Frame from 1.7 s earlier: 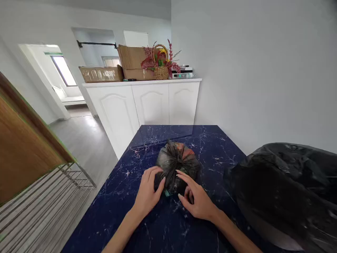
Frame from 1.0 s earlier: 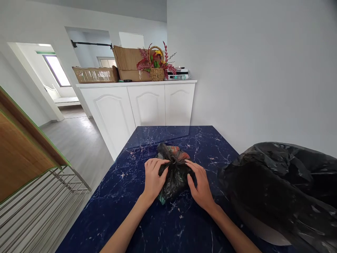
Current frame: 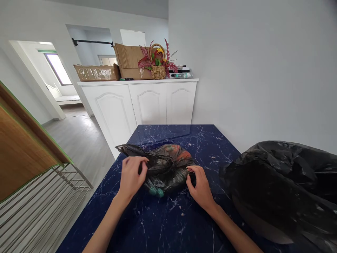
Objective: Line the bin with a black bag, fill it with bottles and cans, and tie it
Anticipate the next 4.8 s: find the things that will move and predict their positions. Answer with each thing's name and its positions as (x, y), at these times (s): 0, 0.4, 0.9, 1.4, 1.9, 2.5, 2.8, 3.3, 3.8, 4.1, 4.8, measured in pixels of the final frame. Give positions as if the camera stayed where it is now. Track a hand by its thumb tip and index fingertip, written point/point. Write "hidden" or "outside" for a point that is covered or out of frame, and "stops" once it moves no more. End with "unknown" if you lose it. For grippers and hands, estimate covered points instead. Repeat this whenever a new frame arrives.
small black plastic bag: (165, 169) (165, 170) (168, 173) (166, 181) (167, 178) (169, 174) (167, 174) (166, 175) (163, 177) (163, 176) (164, 173)
clear plastic bottle with teal cap: hidden hidden hidden (158, 180) (158, 180) (158, 180) (153, 180) (115, 180) (112, 159) (115, 158) (115, 157)
left hand: (144, 162)/(147, 158) (156, 174)/(149, 183) (150, 185)/(152, 185) (156, 222)/(157, 223) (146, 198)/(148, 195) (157, 190)/(153, 189) (151, 187)/(146, 184) (94, 178)/(92, 171) (106, 145)/(103, 143) (113, 145)/(108, 142) (165, 193)/(165, 184)
right hand: (189, 176)/(186, 169) (189, 176)/(187, 170) (190, 177)/(187, 172) (184, 187)/(175, 177) (186, 190)/(182, 198) stops

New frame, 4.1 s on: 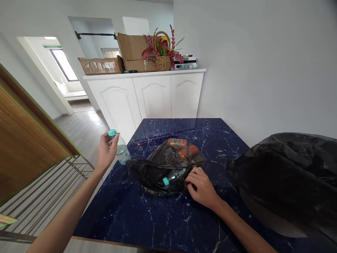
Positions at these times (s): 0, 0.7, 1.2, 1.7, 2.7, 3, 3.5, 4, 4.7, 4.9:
small black plastic bag: (167, 167) (169, 164) (171, 165) (169, 169) (170, 168) (172, 164) (178, 165) (176, 171) (173, 172) (173, 173)
clear plastic bottle with teal cap: (176, 176) (177, 176) (166, 172) (85, 163) (108, 160) stops
orange soda can: hidden hidden hidden hidden hidden hidden hidden (181, 163) (106, 196) (89, 202)
left hand: (119, 136)/(113, 133) (170, 183)/(170, 175) (154, 172)/(153, 168) (66, 160)/(62, 153) (121, 172)/(121, 168) (173, 179)/(181, 176) (183, 159)/(184, 142) (180, 168)/(178, 148) (107, 201)/(99, 178) (92, 201)/(77, 181)
right hand: (190, 181)/(188, 188) (190, 182)/(189, 188) (191, 180)/(190, 188) (191, 181)/(190, 189) (192, 180)/(189, 187) (195, 176)/(191, 182) (196, 172)/(191, 172) (192, 170)/(190, 163) (191, 173)/(191, 167) (192, 174)/(191, 168)

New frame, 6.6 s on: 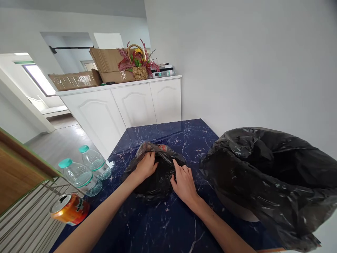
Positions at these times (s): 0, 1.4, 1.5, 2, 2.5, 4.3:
small black plastic bag: (156, 172) (157, 176) (158, 177) (158, 178) (154, 180) (154, 240)
orange soda can: (158, 148) hidden hidden (44, 252) (50, 244) (50, 244)
right hand: (175, 174)/(172, 160) (179, 177)/(179, 167) (178, 178)/(179, 168) (178, 178)/(179, 169) (174, 177)/(174, 169) unknown

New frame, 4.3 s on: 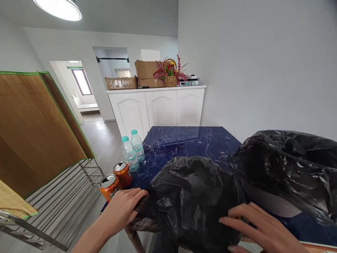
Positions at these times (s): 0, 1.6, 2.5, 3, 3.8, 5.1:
small black plastic bag: (191, 200) (191, 191) (192, 192) (191, 186) (188, 185) (193, 206)
left hand: (128, 208)/(147, 198) (187, 232)/(192, 195) (160, 183)/(159, 192) (182, 180)/(189, 168) (173, 185)/(174, 170) (163, 221)/(152, 172)

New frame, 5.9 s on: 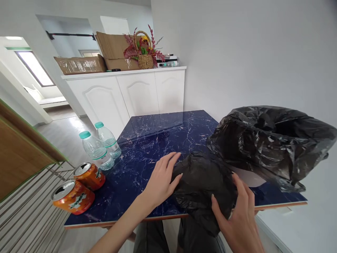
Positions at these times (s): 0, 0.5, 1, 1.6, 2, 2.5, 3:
small black plastic bag: (204, 188) (196, 195) (191, 188) (190, 183) (185, 182) (186, 180) (194, 179)
left hand: (182, 174)/(182, 155) (186, 207)/(194, 186) (172, 190)/(178, 194) (183, 171)/(189, 162) (185, 181)/(188, 167) (183, 182)/(187, 164) (193, 211)/(194, 199)
right hand: (215, 194)/(233, 172) (194, 237)/(197, 192) (220, 203)/(208, 193) (186, 185)/(184, 168) (189, 185)/(185, 168) (190, 185)/(186, 168) (223, 173)/(215, 164)

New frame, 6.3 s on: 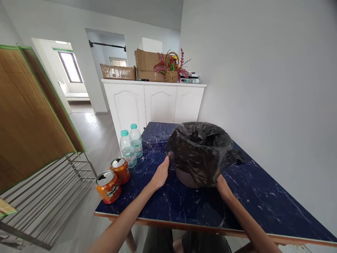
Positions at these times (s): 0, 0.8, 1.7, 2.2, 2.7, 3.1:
clear plastic bottle with teal cap: (136, 141) (136, 141) (136, 141) (136, 141) (138, 138) (182, 92)
left hand: (169, 158)/(174, 152) (170, 158)/(173, 159) (164, 161)/(163, 160) (135, 129)/(132, 124) (145, 126)/(141, 120) (195, 58)/(176, 41)
right hand: (208, 170)/(205, 167) (205, 192)/(204, 179) (205, 194)/(203, 181) stops

